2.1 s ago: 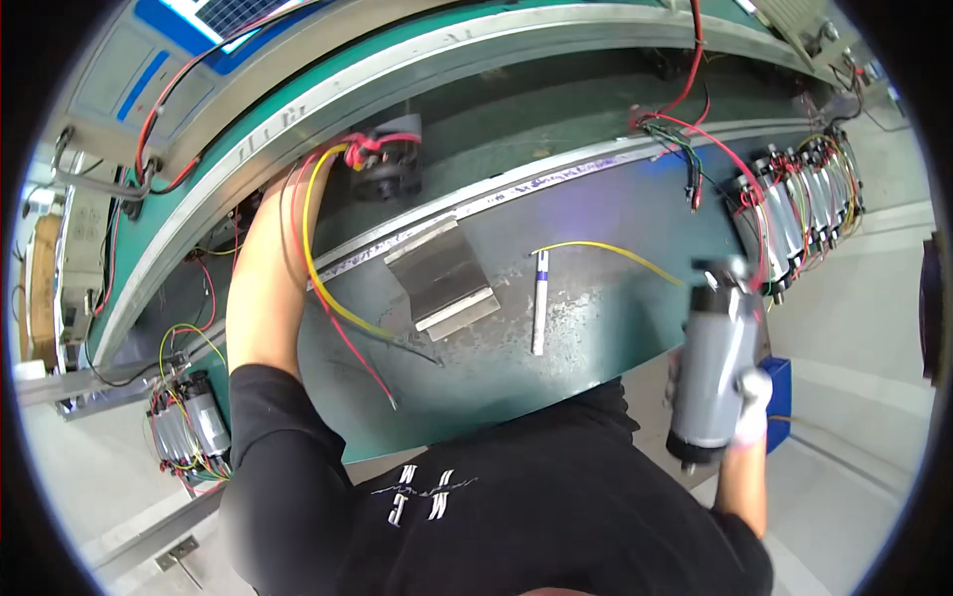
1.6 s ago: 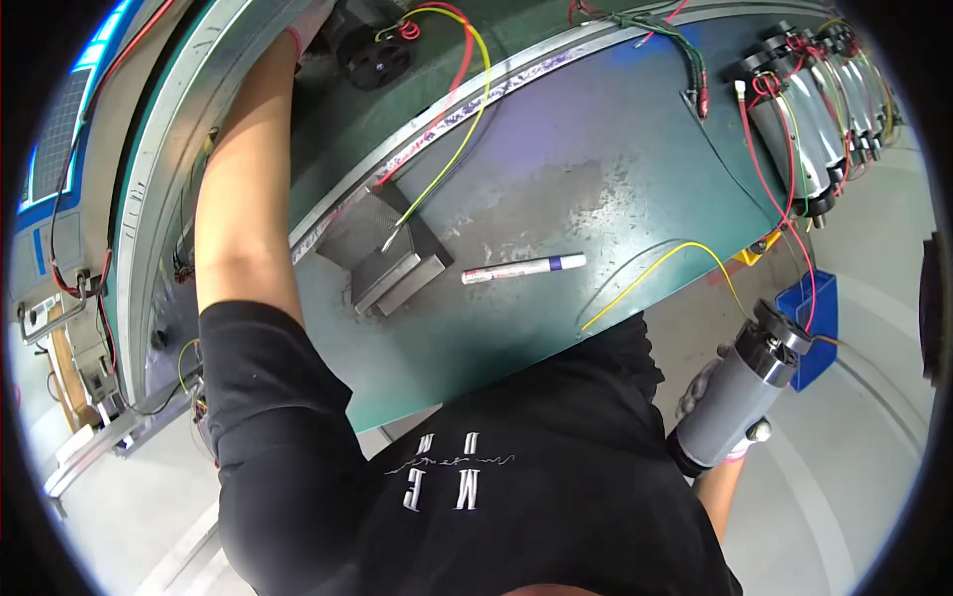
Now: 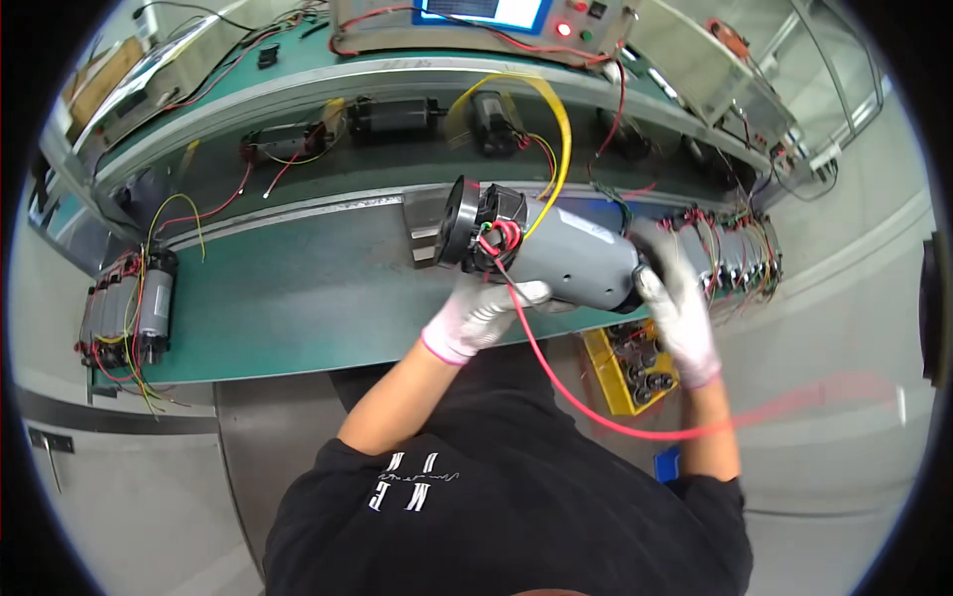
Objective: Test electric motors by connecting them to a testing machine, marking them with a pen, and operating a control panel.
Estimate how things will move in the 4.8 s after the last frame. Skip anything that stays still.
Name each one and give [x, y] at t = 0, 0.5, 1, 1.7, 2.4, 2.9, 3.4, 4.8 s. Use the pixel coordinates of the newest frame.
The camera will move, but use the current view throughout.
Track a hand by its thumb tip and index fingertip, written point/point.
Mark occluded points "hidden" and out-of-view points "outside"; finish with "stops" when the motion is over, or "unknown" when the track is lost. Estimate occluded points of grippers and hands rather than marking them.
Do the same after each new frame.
grey electric motor with wires: [548, 249] [426, 210] stops
grey electric motor with wires: [493, 122] [493, 122] [509, 130] [569, 173] [574, 195] [562, 188] [527, 148] hidden
left hand: [542, 284]/[545, 218] [358, 213]/[350, 199] [379, 202]/[367, 150] [544, 246]/[506, 206] [568, 245]/[557, 221] [571, 224]/[555, 211] [473, 308]/[475, 271] [435, 296]/[452, 285]
right hand: [615, 273]/[626, 210] [481, 197]/[487, 172] [502, 102]/[510, 95] [534, 153]/[537, 157] [533, 154]/[556, 153] [530, 148]/[550, 143] [506, 114]/[514, 103] [477, 373]/[475, 378]

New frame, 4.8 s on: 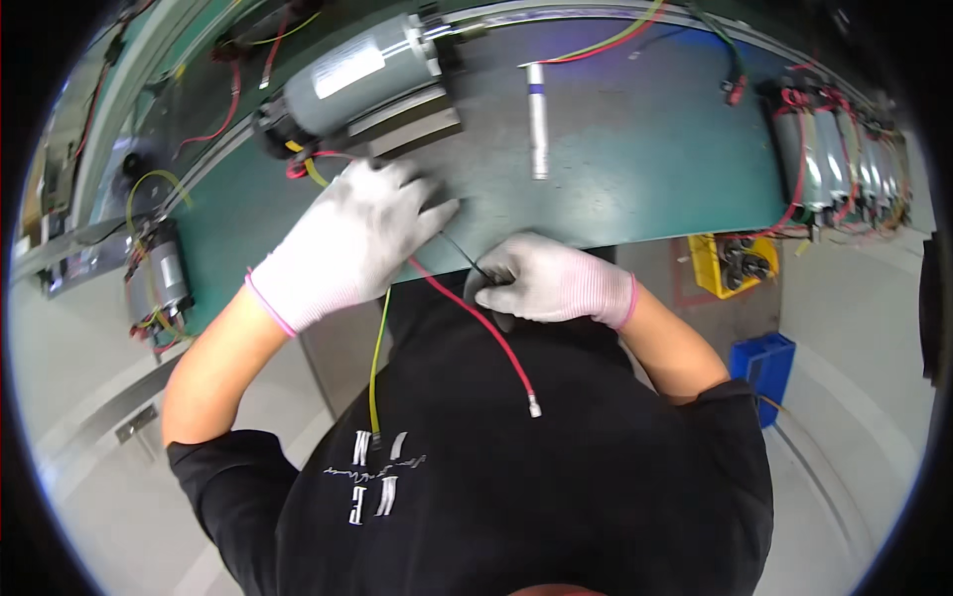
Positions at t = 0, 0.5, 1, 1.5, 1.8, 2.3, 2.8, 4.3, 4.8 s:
red and black test clip leads: [734, 89] [734, 89] [692, 70] [583, 121] [579, 120] [584, 141] [581, 110] [651, 159] [657, 160]
left hand: [402, 211]/[429, 187] [513, 333]/[527, 305] [625, 191]/[641, 160] [495, 155]/[514, 152] [486, 169]/[498, 158] [488, 186]/[499, 169] [523, 198]/[522, 188] [426, 27]/outside [371, 46]/[374, 31]
right hand: [475, 311]/[481, 305] [634, 314]/[631, 306] [710, 81]/[697, 63] [640, 149]/[603, 95] [628, 139]/[609, 101] [644, 165]/[620, 121] [632, 123]/[629, 95] [652, 151]/[628, 120] unknown

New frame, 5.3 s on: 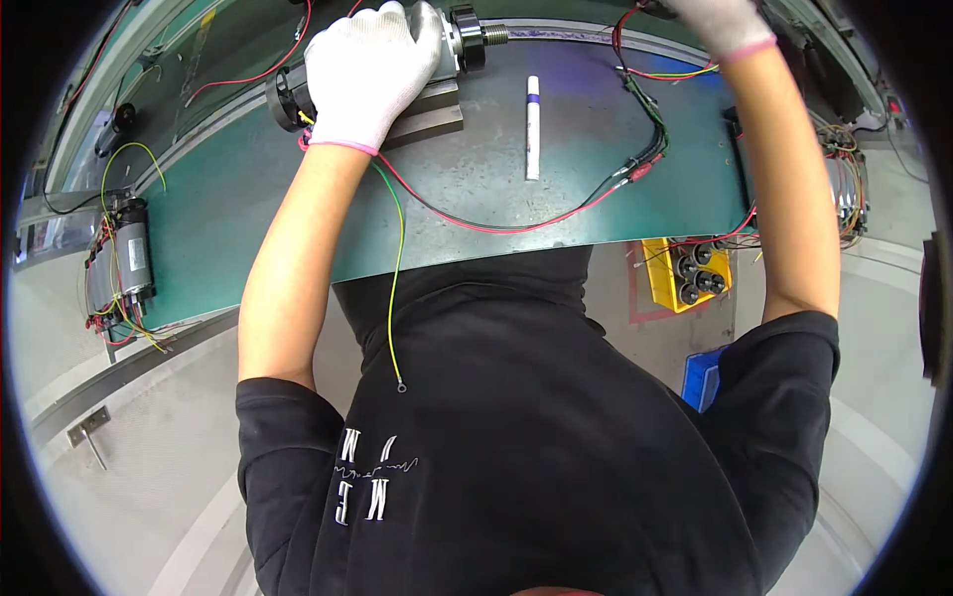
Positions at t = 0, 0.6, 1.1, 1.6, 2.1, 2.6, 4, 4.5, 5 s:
white marker pen with purple band: [533, 128] [533, 128] [533, 128] [533, 128] [533, 128] [533, 128] [533, 133] [605, 96] [268, 82]
red and black test clip leads: [639, 168] [639, 168] [639, 168] [639, 168] [639, 168] [637, 169] [690, 85] stops
left hand: [424, 31]/[394, 35] [438, 16]/[401, 39] [456, 20]/[415, 45] [453, 25]/[415, 43] [452, 27]/[413, 46] [456, 25]/[419, 32] [464, 70]/[471, 7] [490, 133]/[483, 67] [323, 217]/[315, 212]
right hand: outside [520, 100]/[527, 85] [516, 105]/[532, 95] unknown

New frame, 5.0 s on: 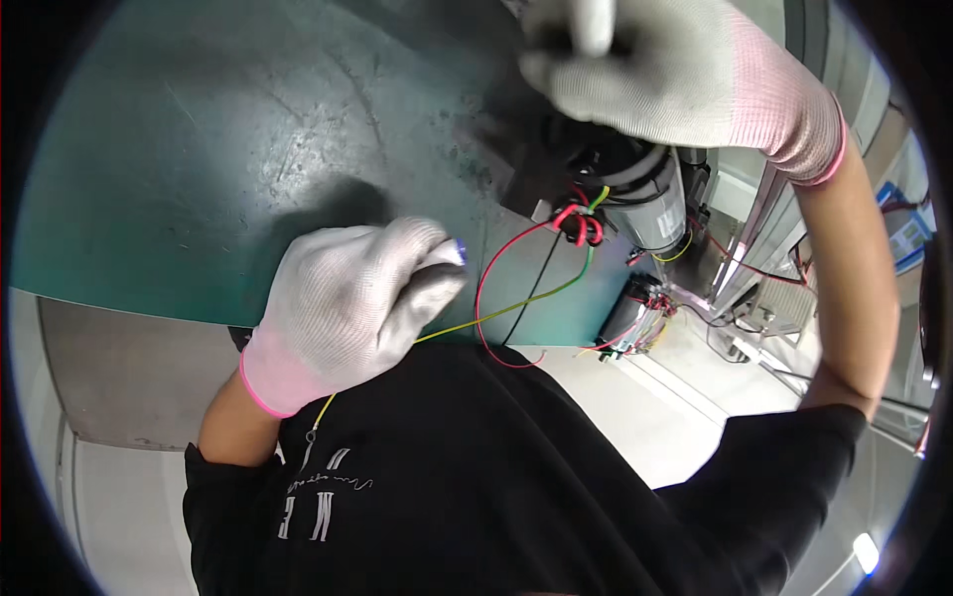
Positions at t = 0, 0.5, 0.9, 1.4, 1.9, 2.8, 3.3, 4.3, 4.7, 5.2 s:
grey electric motor with wires: [637, 179] [637, 179] [637, 179] [637, 179] [637, 179] [648, 204] [540, 118] hidden hidden [559, 69]
white marker pen with purple band: [593, 24] [491, 58] [549, 41] [723, 289] [712, 363] [610, 311] [604, 303] [596, 294] [600, 293] [606, 293]
left hand: [456, 278]/[437, 254] [470, 289]/[462, 259] [468, 264]/[459, 227] [614, 346]/[610, 279] [684, 307]/[707, 262] [616, 221]/[674, 189] outside unknown
right hand: [592, 100]/[609, 82] [518, 114]/[556, 104] [588, 119]/[620, 110] [665, 396]/[676, 307] [676, 358]/[668, 332] [583, 283]/[593, 269] [581, 278]/[583, 260] [572, 278]/[583, 262] [572, 280]/[584, 265] [587, 265]/[599, 249]

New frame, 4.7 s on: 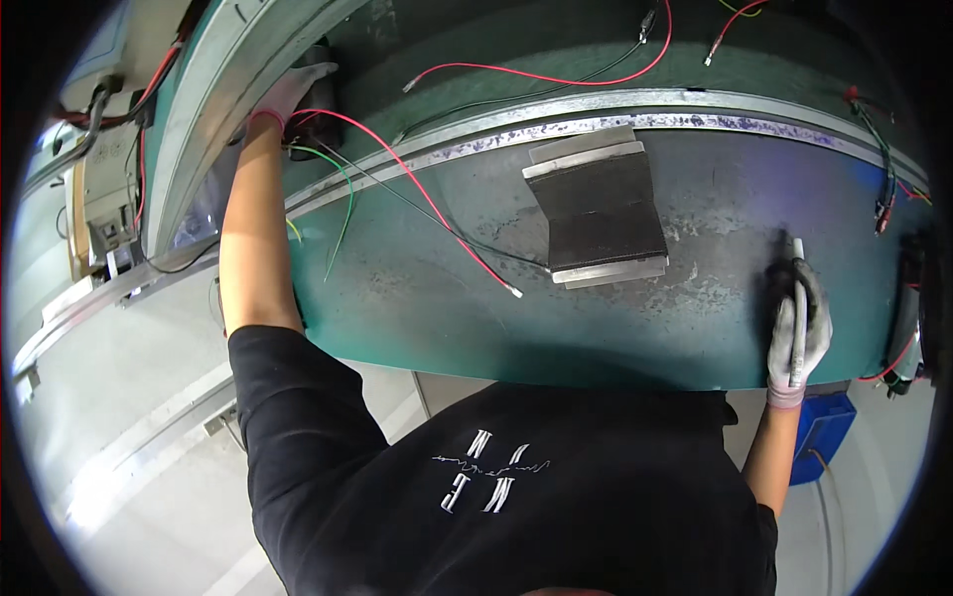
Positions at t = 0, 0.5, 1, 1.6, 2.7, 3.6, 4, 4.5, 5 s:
grey electric motor with wires: [310, 92] [373, 294] [417, 484] [419, 436] [328, 62] [369, 66] stops
grey electric motor with wires: hidden hidden hidden hidden hidden [915, 327] [745, 511] [651, 474] [649, 437]
white marker pen with purple band: [800, 308] [802, 306] [807, 300] [806, 301] [703, 223] stops
left hand: [322, 72]/[304, 62] [345, 230]/[346, 201] [348, 412]/[387, 341] [385, 372]/[396, 298] [329, 79]/[293, 71] [719, 114]/[703, 39] [727, 532]/[788, 486] [557, 486]/[596, 407] [530, 470]/[508, 399]
right hand: [787, 293]/[801, 264] [794, 266]/[804, 234] [804, 258]/[813, 222] [805, 262]/[811, 226] unknown

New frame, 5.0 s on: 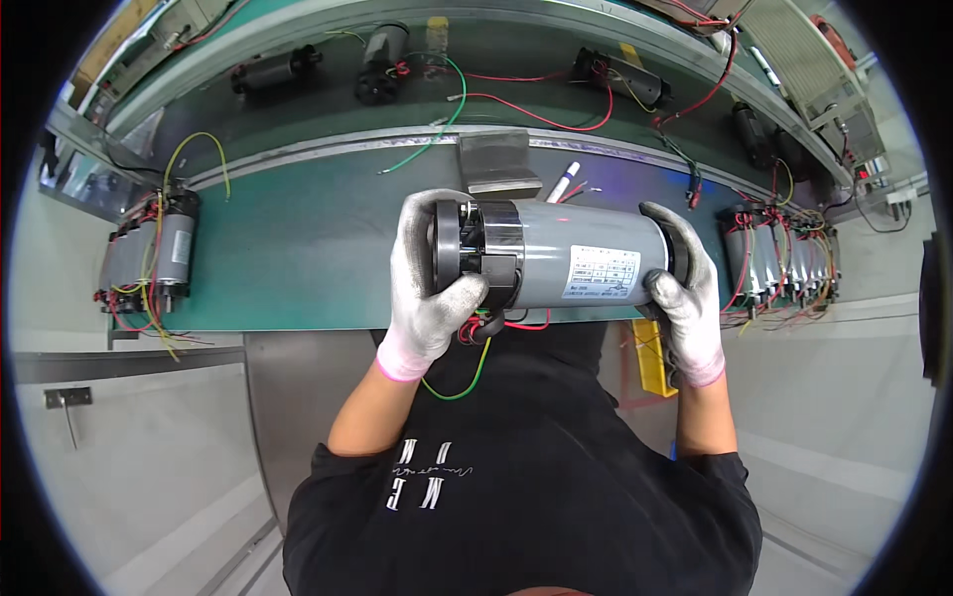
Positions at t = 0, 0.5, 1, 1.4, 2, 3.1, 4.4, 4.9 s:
grey electric motor with wires: [558, 255] [579, 315] [573, 352] [592, 330] [516, 203] [482, 154] stops
red and black test clip leads: [694, 192] [694, 192] [694, 192] [694, 192] [694, 192] [698, 184] [637, 216] [635, 256]
left hand: [468, 290]/[458, 206] [470, 439]/[448, 255] [438, 478]/[409, 323] [450, 406]/[437, 292] [384, 196]/[405, 158] [646, 389]/[646, 385] [564, 223]/[567, 243] [583, 249]/[590, 250]
right hand: [650, 282]/[647, 210] [668, 358]/[715, 220] [740, 291]/[726, 258] [748, 288]/[750, 259] [608, 188]/[620, 149] [696, 184]/[691, 164] [653, 233]/[642, 201] [664, 269]/[643, 234]

